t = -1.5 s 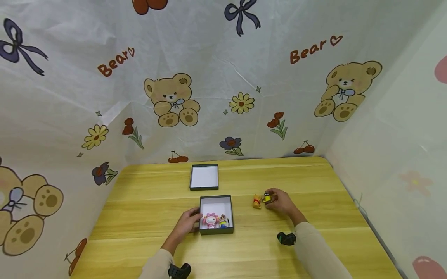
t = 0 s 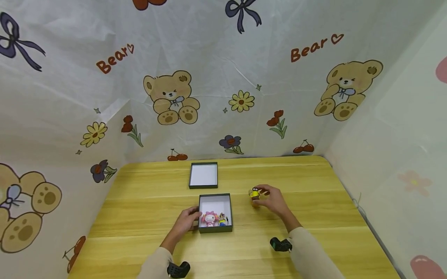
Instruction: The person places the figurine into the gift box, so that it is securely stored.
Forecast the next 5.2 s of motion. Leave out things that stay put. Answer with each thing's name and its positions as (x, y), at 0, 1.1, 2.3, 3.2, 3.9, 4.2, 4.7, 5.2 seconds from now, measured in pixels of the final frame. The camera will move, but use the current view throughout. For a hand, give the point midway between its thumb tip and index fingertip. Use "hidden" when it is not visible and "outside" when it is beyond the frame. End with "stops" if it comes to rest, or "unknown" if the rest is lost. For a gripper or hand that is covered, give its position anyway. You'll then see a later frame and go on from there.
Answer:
yellow and black figurine: (255, 194) (235, 196) (225, 201) (224, 204) stops
right hand: (257, 195) (236, 198) (226, 203) (225, 206) stops

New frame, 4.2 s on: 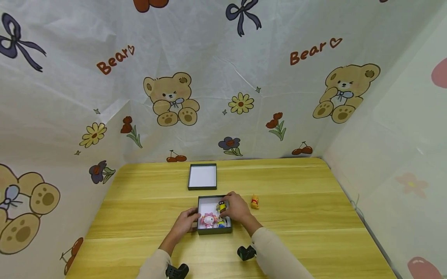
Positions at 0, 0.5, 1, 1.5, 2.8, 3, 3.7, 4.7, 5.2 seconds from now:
right hand: (223, 210) (223, 210) (224, 211) (224, 210) (225, 209) (224, 209) (229, 198) (256, 200) (258, 202)

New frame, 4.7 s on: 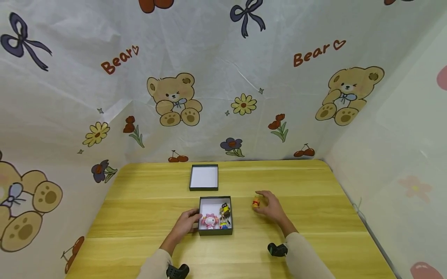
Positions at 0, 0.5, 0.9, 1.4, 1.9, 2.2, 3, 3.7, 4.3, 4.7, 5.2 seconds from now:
Winnie the Pooh figurine: (256, 203) (256, 203) (256, 203) (256, 203) (255, 203) (252, 202) (240, 199) (230, 200) (220, 203) (212, 205) (208, 208)
right hand: (258, 201) (260, 204) (259, 204) (259, 204) (257, 204) (255, 203) (243, 199) (232, 199) (221, 205) (214, 207) (209, 210)

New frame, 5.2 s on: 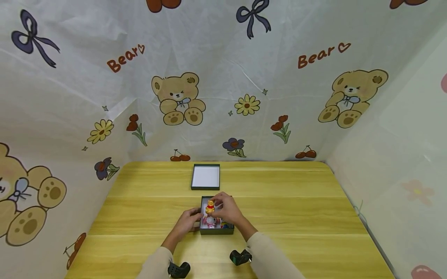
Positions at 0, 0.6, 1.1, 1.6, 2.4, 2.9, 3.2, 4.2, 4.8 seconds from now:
left hand: (205, 212) (205, 212) (206, 212) (205, 212) (205, 213) (205, 213) (205, 212) (200, 206) (190, 187)
right hand: (211, 209) (209, 208) (210, 208) (209, 207) (209, 209) (209, 208) (209, 208) (212, 198) (225, 178)

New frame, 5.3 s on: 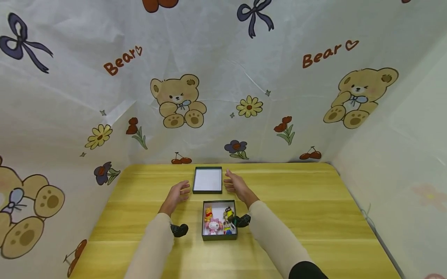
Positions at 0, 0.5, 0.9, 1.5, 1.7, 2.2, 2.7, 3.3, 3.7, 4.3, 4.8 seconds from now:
dark green gift box lid: (207, 180) (207, 180) (207, 180) (209, 178) (210, 177) (212, 171) (214, 170) (219, 173) (218, 175) (218, 179) (217, 183)
left hand: (189, 183) (191, 181) (192, 179) (196, 176) (197, 175) (197, 173) (196, 172) (201, 176) (203, 178) stops
right hand: (229, 173) (229, 172) (227, 171) (228, 170) (230, 169) (234, 166) (237, 166) (243, 172) (242, 176) (241, 179) (239, 183)

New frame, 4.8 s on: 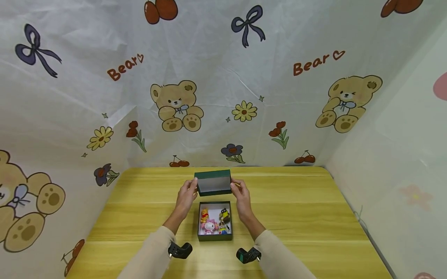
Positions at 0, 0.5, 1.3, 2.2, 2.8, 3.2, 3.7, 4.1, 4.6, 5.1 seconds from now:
dark green gift box lid: (213, 183) (214, 184) (214, 191) (214, 200) (214, 205) (214, 207) (214, 209) (214, 212) (214, 215) (214, 217)
left hand: (199, 181) (201, 182) (203, 189) (204, 202) (206, 210) (209, 214) (209, 218) (210, 224) (211, 228) (211, 230)
right hand: (234, 183) (234, 183) (232, 193) (232, 204) (231, 212) (232, 215) (229, 220) (227, 224) (227, 229) (227, 230)

